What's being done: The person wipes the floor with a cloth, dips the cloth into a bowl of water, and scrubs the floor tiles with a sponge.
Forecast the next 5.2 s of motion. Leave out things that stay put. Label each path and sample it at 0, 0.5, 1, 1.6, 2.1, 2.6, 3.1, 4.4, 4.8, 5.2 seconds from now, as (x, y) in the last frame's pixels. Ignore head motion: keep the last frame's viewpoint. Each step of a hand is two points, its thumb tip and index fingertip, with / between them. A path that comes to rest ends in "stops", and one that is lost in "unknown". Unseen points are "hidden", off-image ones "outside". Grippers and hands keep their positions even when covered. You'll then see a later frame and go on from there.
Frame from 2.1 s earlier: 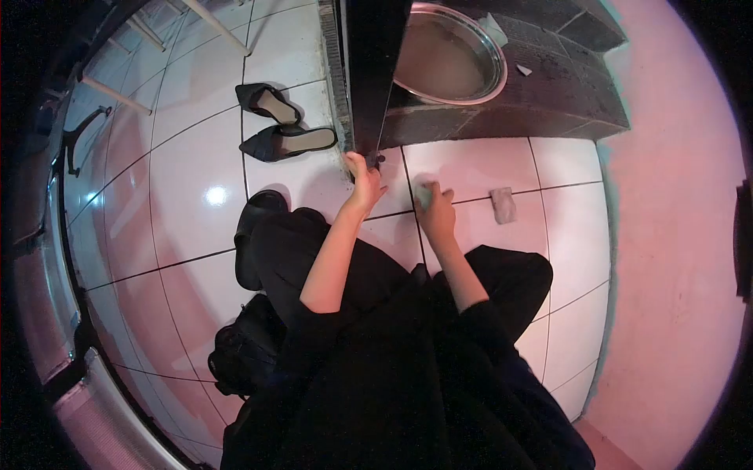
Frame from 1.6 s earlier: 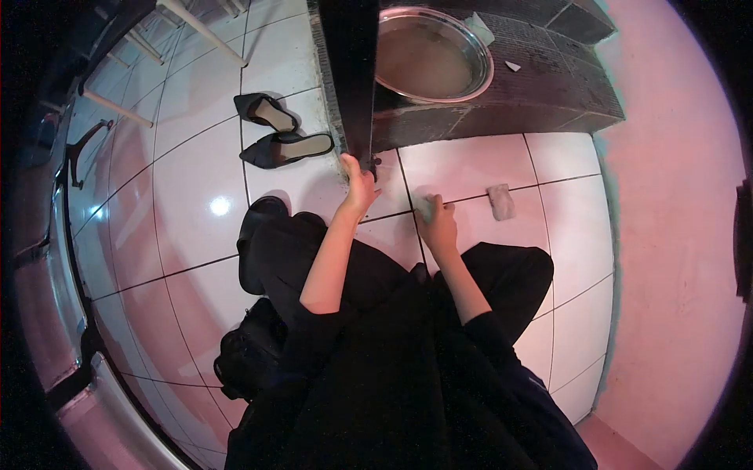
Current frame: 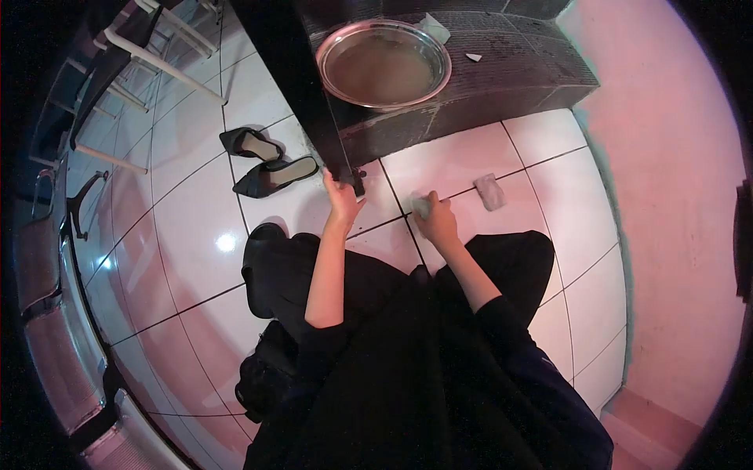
gray-green scrubbing sponge: (421, 207) (411, 163) (419, 181) (422, 210) (420, 188) (415, 158) (413, 189) (402, 185) (395, 169) (425, 203)
right hand: (415, 210)/(429, 193) (405, 167)/(420, 149) (413, 184)/(427, 169) (417, 213)/(431, 196) (414, 194)/(429, 178) (410, 161)/(426, 144) (407, 193)/(421, 177) (398, 192)/(411, 173) (391, 174)/(404, 157) (420, 207)/(434, 189)

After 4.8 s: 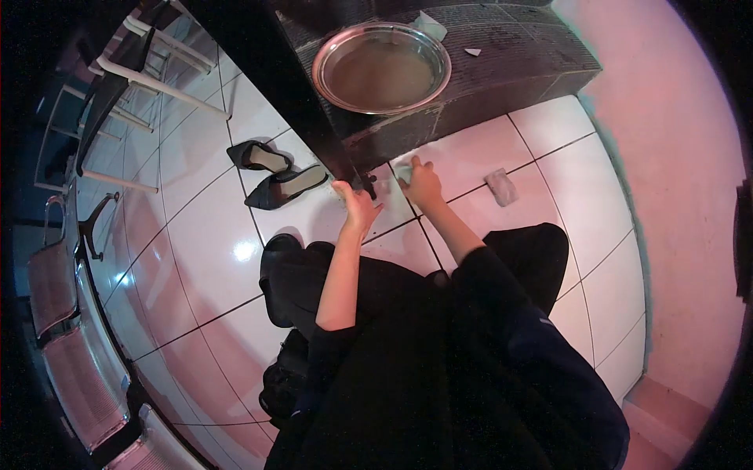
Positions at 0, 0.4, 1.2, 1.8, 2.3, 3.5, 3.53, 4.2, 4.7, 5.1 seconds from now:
gray-green scrubbing sponge: (405, 172) (437, 203) (445, 201) (479, 190) (479, 204) (466, 189) (472, 186) (472, 183) (458, 199) (468, 192)
left hand: (327, 177)/(361, 166) (329, 176)/(357, 171) (330, 176)/(359, 172) (330, 177)/(358, 174) (330, 176)/(343, 177) (331, 176)/(354, 172) (330, 176)/(353, 172) (328, 178)/(355, 174) (329, 175)/(359, 166) (332, 176)/(360, 169)
right hand: (401, 177)/(413, 158) (432, 208)/(444, 189) (440, 203)/(448, 186) (486, 174)/(480, 181) (480, 184)/(484, 183) (458, 185)/(472, 180) (459, 183)/(473, 179) (463, 177)/(477, 175) (454, 192)/(467, 184) (462, 189)/(474, 179)

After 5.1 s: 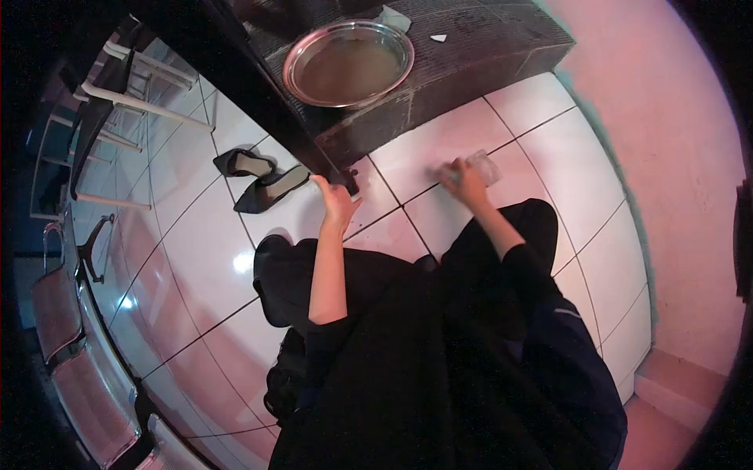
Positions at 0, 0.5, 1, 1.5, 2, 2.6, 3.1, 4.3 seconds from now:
gray-green scrubbing sponge: (448, 175) (453, 165) (413, 207) (409, 202) (397, 205) (401, 193) (413, 193) (401, 184)
left hand: (310, 171)/(338, 164) (307, 173)/(336, 165) (409, 213)/(384, 213) (404, 207)/(393, 207) (403, 211)/(382, 190) (408, 202)/(391, 186) (422, 200)/(409, 186) (407, 188)/(395, 174)
right hand: (442, 173)/(453, 162) (441, 164)/(455, 157) (407, 220)/(415, 192) (403, 214)/(420, 185) (403, 221)/(407, 195) (518, 130)/(520, 129) (510, 124)/(517, 119) (501, 128)/(507, 122)

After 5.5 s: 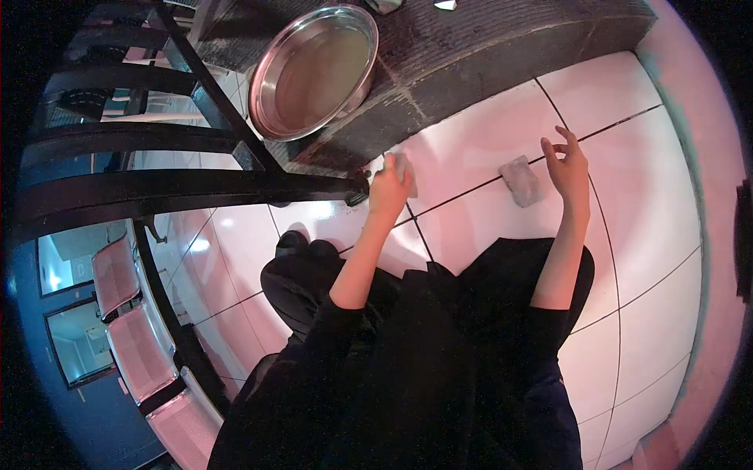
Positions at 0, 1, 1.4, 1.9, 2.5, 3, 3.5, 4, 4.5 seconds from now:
gray-green scrubbing sponge: (402, 173) (407, 171) (397, 183) (446, 137) (446, 141) (399, 172) (454, 130) (425, 153) (442, 204)
left hand: (407, 170)/(394, 154) (414, 173)/(399, 161) (405, 186)/(389, 175) (466, 145)/(451, 128) (467, 150)/(448, 131) (409, 176)/(392, 163) (471, 140)/(456, 124) (443, 155)/(424, 145) (451, 213)/(438, 194)
right hand: (544, 137)/(558, 127) (537, 138)/(552, 127) (536, 141)/(551, 129) (528, 140)/(543, 128) stops

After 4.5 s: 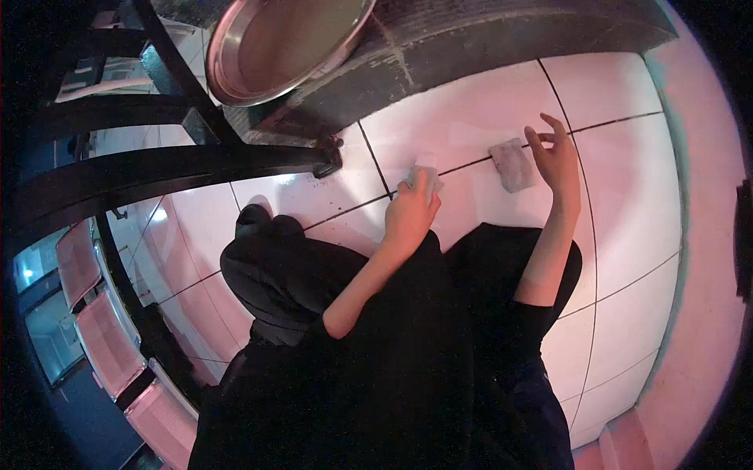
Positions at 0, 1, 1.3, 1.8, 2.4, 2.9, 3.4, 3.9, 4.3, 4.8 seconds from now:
gray-green scrubbing sponge: (425, 182) (481, 112) (484, 129) (496, 98) (486, 120) (444, 146) (449, 160) (470, 126) (479, 122) (479, 122)
left hand: (434, 194)/(420, 171) (487, 123)/(479, 99) (488, 137)/(480, 114) (502, 106)/(494, 85) (492, 125)/(476, 107) (437, 163)/(431, 124) (452, 180)/(450, 143) (473, 145)/(474, 111) (488, 130)/(483, 108) (484, 131)/(482, 111)
right hand: (527, 128)/(543, 116) (531, 122)/(543, 113) (543, 130)/(552, 123) (538, 123)/(546, 116) (540, 125)/(549, 118) (541, 124)/(551, 117) (541, 125)/(552, 118) (541, 124)/(551, 118) (539, 126)/(548, 118) (504, 150)/(520, 134)

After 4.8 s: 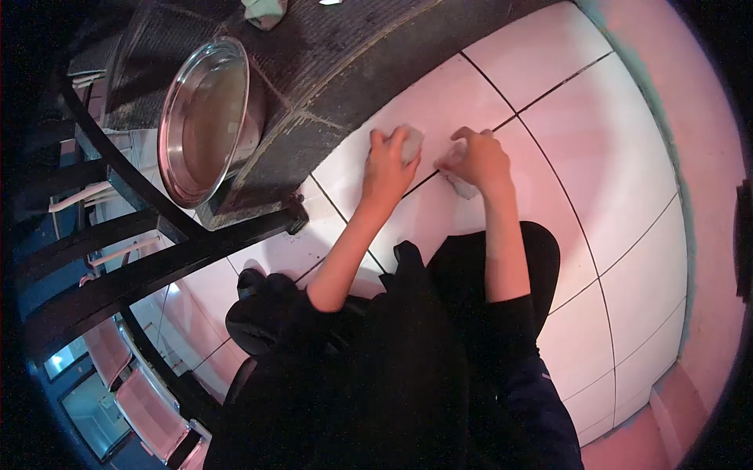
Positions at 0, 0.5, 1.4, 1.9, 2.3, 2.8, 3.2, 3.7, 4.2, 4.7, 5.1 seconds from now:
gray-green scrubbing sponge: (408, 143) (427, 104) (415, 114) (417, 109) (416, 129) (433, 110) (429, 137) (436, 129) (443, 134) (441, 116) (456, 108)
pinkish-gray folded cloth pad: (459, 168) (476, 200) stops
left hand: (417, 150)/(407, 131) (438, 108)/(425, 91) (426, 120)/(412, 104) (427, 112)/(413, 96) (427, 133)/(410, 119) (441, 115)/(427, 98) (441, 145)/(423, 127) (449, 136)/(433, 119) (454, 138)/(438, 119) (451, 118)/(436, 100) (463, 111)/(449, 90)
right hand: (444, 161)/(458, 138) (501, 131)/(521, 123) (507, 100)/(521, 97) (498, 101)/(513, 97) (496, 105)/(511, 99) (493, 106)/(507, 100) (495, 105)/(511, 100) (579, 102)/(572, 94) (650, 198)/(646, 186) (640, 174)/(636, 161) (633, 160)/(628, 146)

